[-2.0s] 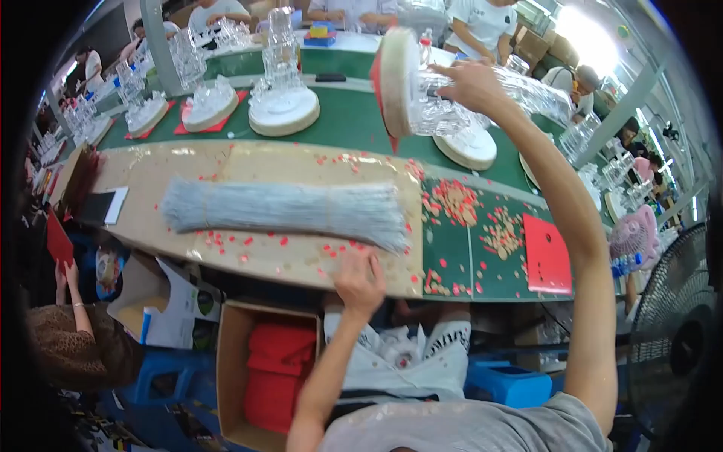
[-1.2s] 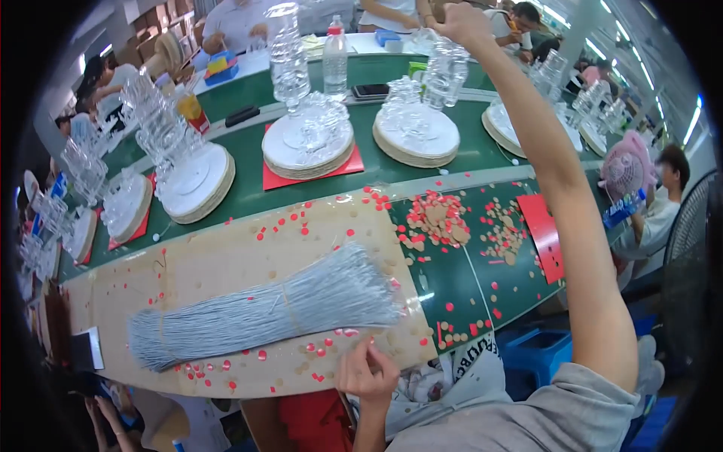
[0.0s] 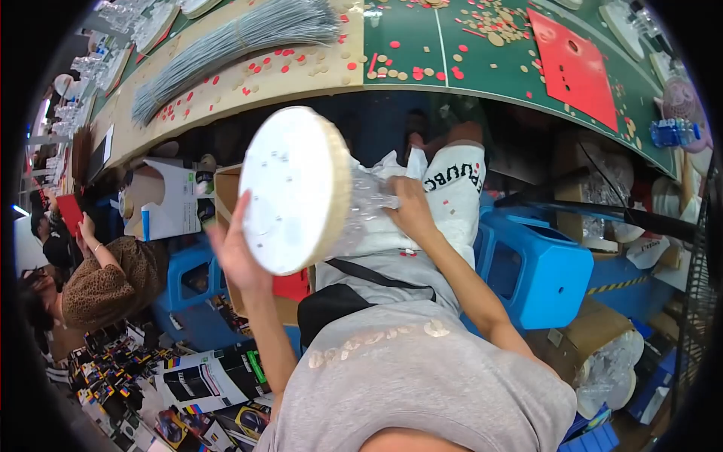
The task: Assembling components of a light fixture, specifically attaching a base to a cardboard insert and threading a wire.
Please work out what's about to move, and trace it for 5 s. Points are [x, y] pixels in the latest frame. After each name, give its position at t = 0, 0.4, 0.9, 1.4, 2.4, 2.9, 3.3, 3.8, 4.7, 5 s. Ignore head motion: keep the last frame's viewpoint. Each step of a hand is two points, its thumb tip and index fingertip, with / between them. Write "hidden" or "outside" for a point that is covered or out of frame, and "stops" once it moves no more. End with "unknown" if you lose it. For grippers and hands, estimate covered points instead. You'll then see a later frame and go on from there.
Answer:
clear plastic tower lamp with round white base: [307, 194] [351, 175] [424, 177] [418, 174] [369, 190] [390, 183] [415, 174] [393, 112] [417, 110] [430, 108]
square red and brown cardboard insert with holes: [574, 68] [574, 68] [574, 68] [574, 68] [574, 68] [576, 65] [591, 83] [401, 167] [392, 171] [396, 166]
left hand: [219, 223]/[244, 189] [280, 202]/[293, 192] [328, 188]/[338, 184] [293, 213]/[250, 192] [326, 228]/[298, 184] [345, 225]/[326, 187] [352, 224]/[313, 165] [265, 225]/[296, 191] [339, 207]/[322, 165] [342, 206]/[316, 160]
right hand: [387, 209]/[388, 180] [441, 205]/[452, 159] [407, 267]/[392, 202] [401, 262]/[363, 201] [462, 196]/[476, 129] [543, 70]/[558, 75] [687, 147]/[684, 134] [489, 200]/[508, 157] [488, 211]/[508, 153] [490, 215]/[508, 154]

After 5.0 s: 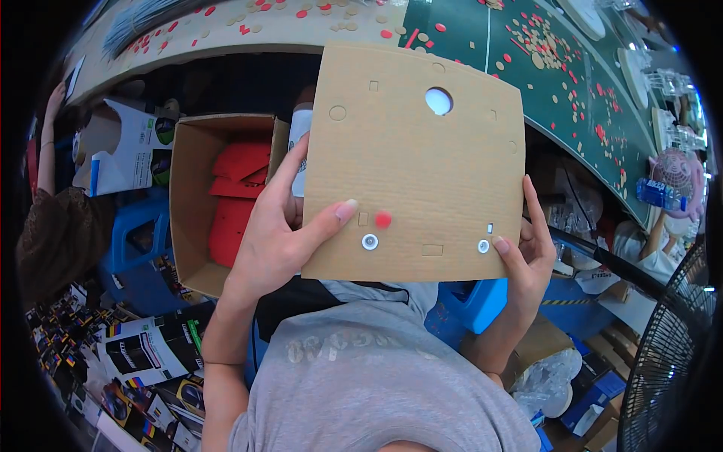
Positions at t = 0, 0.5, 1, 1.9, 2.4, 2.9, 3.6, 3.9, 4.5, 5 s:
square red and brown cardboard insert with holes: [413, 167] [413, 187] [401, 201] [403, 202] [424, 187] [428, 193] [426, 176] stops
thin silver tie wire: hidden hidden hidden hidden [572, 227] [500, 277] [553, 290] [558, 278] [478, 256] [467, 258]
left hand: [344, 203]/[314, 135] [342, 212]/[357, 143] [359, 215]/[391, 155] [374, 233]/[424, 194] [370, 267]/[420, 187] [376, 286]/[435, 250] [382, 294]/[441, 256] [381, 295]/[439, 257] [382, 298]/[438, 259] [382, 301]/[436, 260]
right hand: [496, 241]/[521, 181] [474, 253]/[472, 209] [455, 232]/[451, 184] outside [584, 358]/[590, 345] [504, 299]/[507, 281] [482, 285]/[480, 251] [480, 283]/[474, 247] [485, 282]/[484, 254] [488, 286]/[487, 256]

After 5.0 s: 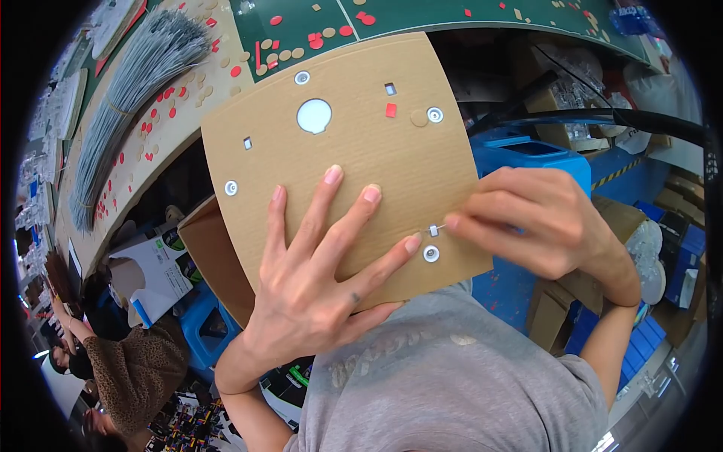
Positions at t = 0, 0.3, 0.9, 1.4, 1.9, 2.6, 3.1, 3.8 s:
square red and brown cardboard insert with holes: [345, 172] [340, 168] [329, 156] [329, 159] [323, 170] [334, 165] stops
thin silver tie wire: [447, 224] [561, 190] [532, 177] [482, 158] [456, 160] [450, 171] [439, 172] [433, 178]
left hand: [385, 305]/[411, 246] [388, 302]/[392, 235] [379, 230]/[372, 227] [318, 231]/[300, 234] [366, 296]/[313, 262] [373, 295]/[322, 260] [378, 299]/[327, 259] [370, 302]/[323, 260]
right hand: [493, 239]/[465, 213] [481, 243]/[450, 218] [423, 265]/[424, 179] [376, 226]/[326, 212] [398, 246]/[326, 232] [406, 273]/[334, 233] [410, 269]/[335, 228] [408, 271]/[338, 236]

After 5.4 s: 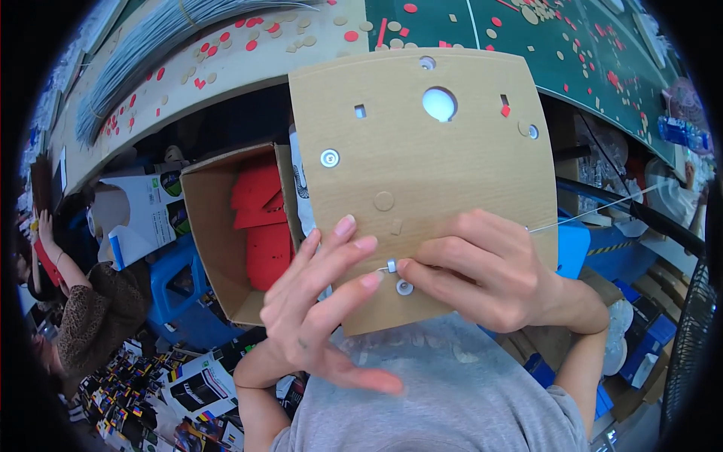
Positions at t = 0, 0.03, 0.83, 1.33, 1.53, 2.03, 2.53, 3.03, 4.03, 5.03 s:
square red and brown cardboard insert with holes: [424, 183] [425, 185] [423, 187] [434, 192] [436, 200] [447, 197] [434, 214] [428, 212] [426, 211] [433, 218]
thin silver tie wire: [533, 231] [537, 231] [425, 260] [494, 255] [505, 259] [543, 258] [547, 268] [551, 265] [550, 267] [538, 273]
left hand: [413, 345]/[358, 293] [409, 334]/[359, 287] [322, 271]/[318, 285] [358, 208]/[341, 202] [351, 222]/[343, 209] [453, 289]/[491, 219] [459, 289]/[475, 179] [454, 290]/[470, 197] [454, 283]/[465, 191] [451, 277]/[481, 175]
right hand: [439, 285]/[414, 264] [438, 285]/[415, 264] [432, 304]/[403, 265] [425, 327]/[406, 281] [609, 251]/[602, 232] [689, 126]/[675, 84] [543, 185]/[519, 160] [541, 185]/[517, 162] [532, 213]/[512, 170] [521, 211]/[501, 172]

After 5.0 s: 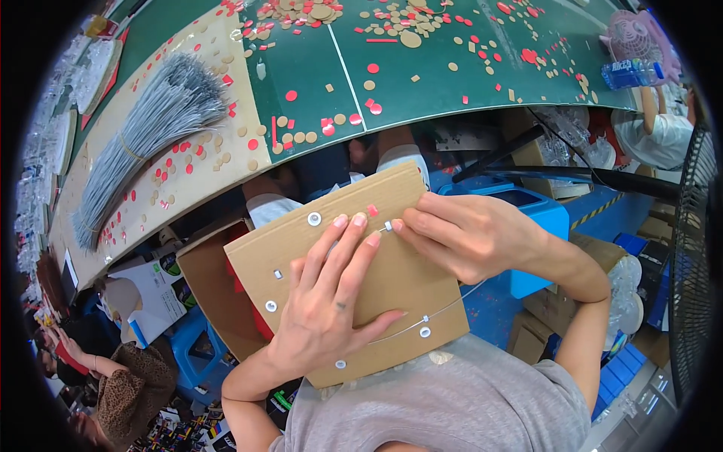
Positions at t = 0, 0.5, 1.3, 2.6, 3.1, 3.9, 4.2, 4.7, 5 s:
square red and brown cardboard insert with holes: [352, 273] [358, 284] [373, 297] [375, 289] [367, 288] [366, 271] [364, 272] [359, 269] [375, 292]
thin silver tie wire: [463, 295] [465, 296] [463, 312] [456, 314] [451, 310] [426, 218] [428, 231] [423, 234] [397, 354]
left hand: [390, 311]/[374, 234] [369, 264]/[367, 218] [294, 264]/[275, 238] [305, 268]/[274, 200] [302, 271]/[272, 206] [276, 258]/[282, 263] [266, 262]/[271, 266] [282, 255]/[293, 261] [299, 323]/[299, 320]
right hand: [440, 241]/[402, 219] [428, 241]/[405, 225] [349, 261]/[315, 263] [365, 263]/[319, 252] [358, 260]/[326, 249] [442, 267]/[455, 246] [430, 278]/[435, 249] [430, 279]/[434, 254] [341, 279]/[290, 233]

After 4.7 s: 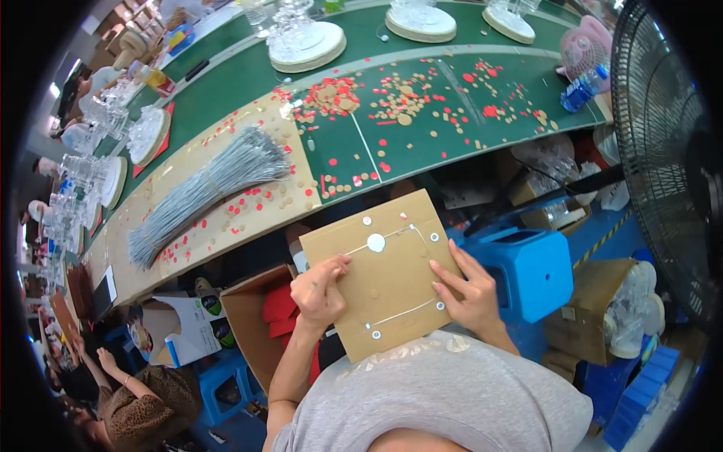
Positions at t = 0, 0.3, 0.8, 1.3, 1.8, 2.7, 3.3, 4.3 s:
square red and brown cardboard insert with holes: [384, 273] [395, 280] [373, 288] [383, 295] [381, 293] [380, 293] [382, 296] [386, 290]
thin silver tie wire: [425, 243] [412, 314] [408, 323] [414, 333] stops
left hand: [331, 261]/[338, 267] [343, 296]/[344, 290] [343, 273]/[337, 261] [349, 270]/[343, 263] [344, 279]/[349, 265] [339, 279]/[341, 267] [362, 287]/[355, 276] [345, 275]/[362, 257]
right hand: [438, 285]/[437, 263] [371, 283]/[338, 245] [384, 252]/[375, 226] [378, 253]/[364, 254] [368, 265]/[361, 258] [364, 262]/[356, 257] [357, 257]/[359, 251] [370, 266]/[372, 254]

